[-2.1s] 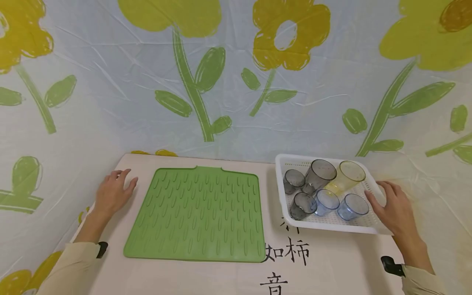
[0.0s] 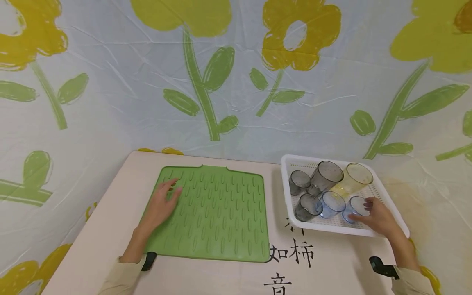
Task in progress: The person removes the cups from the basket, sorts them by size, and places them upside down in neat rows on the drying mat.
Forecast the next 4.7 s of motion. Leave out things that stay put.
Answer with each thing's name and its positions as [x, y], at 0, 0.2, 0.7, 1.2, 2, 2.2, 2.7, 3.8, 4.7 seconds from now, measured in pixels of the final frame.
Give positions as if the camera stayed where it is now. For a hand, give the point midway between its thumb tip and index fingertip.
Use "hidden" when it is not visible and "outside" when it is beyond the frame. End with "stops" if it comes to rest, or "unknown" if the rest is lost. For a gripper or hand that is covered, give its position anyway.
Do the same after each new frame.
small blue glass cup: [355, 210] [359, 207] [362, 201] [353, 193] [311, 184] [301, 183] [280, 182] [252, 186] [238, 188]
left hand: [180, 184] [184, 185] [196, 186] [206, 184] [228, 183] [232, 182] [242, 182] [252, 185] [239, 184]
right hand: [361, 209] [361, 206] [361, 199] [349, 190] [307, 182] [298, 181] [276, 181] [248, 187] [244, 193]

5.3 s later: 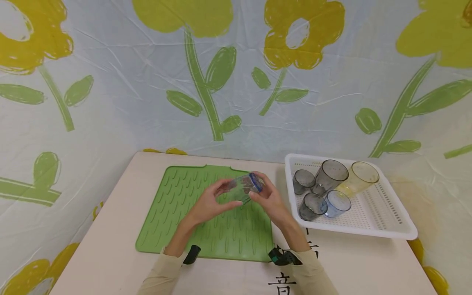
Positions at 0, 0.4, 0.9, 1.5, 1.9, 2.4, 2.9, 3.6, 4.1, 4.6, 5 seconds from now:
small blue glass cup: [246, 185] [242, 185] [239, 181] [232, 173] [225, 169] [213, 163] [203, 164] [190, 166] [181, 170] stops
left hand: [238, 192] [238, 195] [223, 191] [193, 187] [174, 187] [159, 187] [157, 191] stops
right hand: [250, 183] [240, 182] [237, 180] [229, 172] [223, 166] [211, 163] [201, 162] [187, 164] [176, 168] stops

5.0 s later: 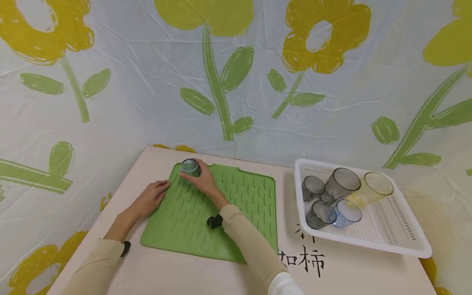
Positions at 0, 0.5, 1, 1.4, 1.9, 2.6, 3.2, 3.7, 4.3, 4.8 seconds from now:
right hand: [187, 167] [193, 168] [199, 172] [210, 172] [227, 174] [271, 177] [315, 183] [347, 196] [352, 208] [346, 213]

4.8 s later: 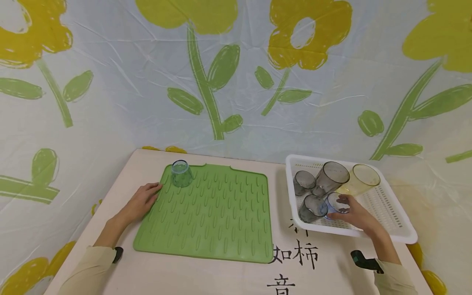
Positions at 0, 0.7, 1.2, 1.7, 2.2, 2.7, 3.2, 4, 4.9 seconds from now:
small blue glass cup: [336, 206] [349, 201] [351, 194] [326, 185] [302, 181] [281, 179] [252, 179] [229, 183] [234, 181]
left hand: [159, 192] [159, 192] [159, 192] [158, 192] [164, 190] [188, 187] [214, 178] [234, 178] [229, 189]
right hand: [337, 206] [350, 199] [347, 190] [323, 182] [298, 178] [277, 177] [250, 178] [227, 186] [233, 176]

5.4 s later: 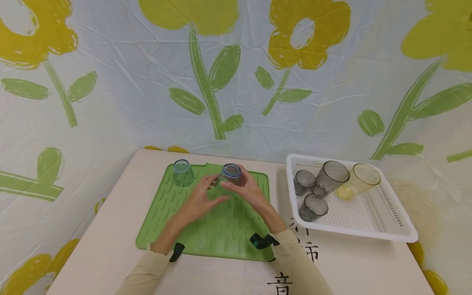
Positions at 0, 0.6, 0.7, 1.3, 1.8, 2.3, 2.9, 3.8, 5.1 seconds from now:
small blue glass cup: [230, 177] [224, 170] [223, 168] [215, 165] [211, 168] [209, 171] [206, 175] stops
left hand: [225, 187] [200, 186] [194, 186] [171, 188] [161, 188] stops
right hand: [226, 175] [220, 167] [219, 165] [214, 162] [208, 165] [205, 169] [202, 173] [219, 173] [271, 183]

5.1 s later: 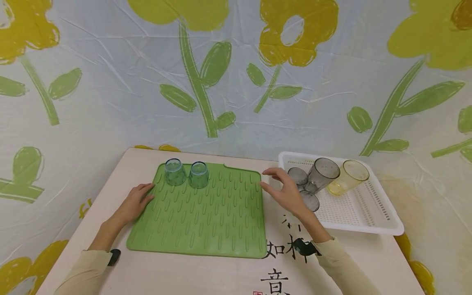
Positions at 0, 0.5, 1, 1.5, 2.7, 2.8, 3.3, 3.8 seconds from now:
small gray glass cup: [310, 202] [310, 202] [310, 202] [304, 203] [307, 186] [304, 184] [291, 179] [274, 175]
right hand: [263, 180] [288, 187] [301, 196] [303, 202] [303, 183] [301, 182] [288, 176] [272, 174]

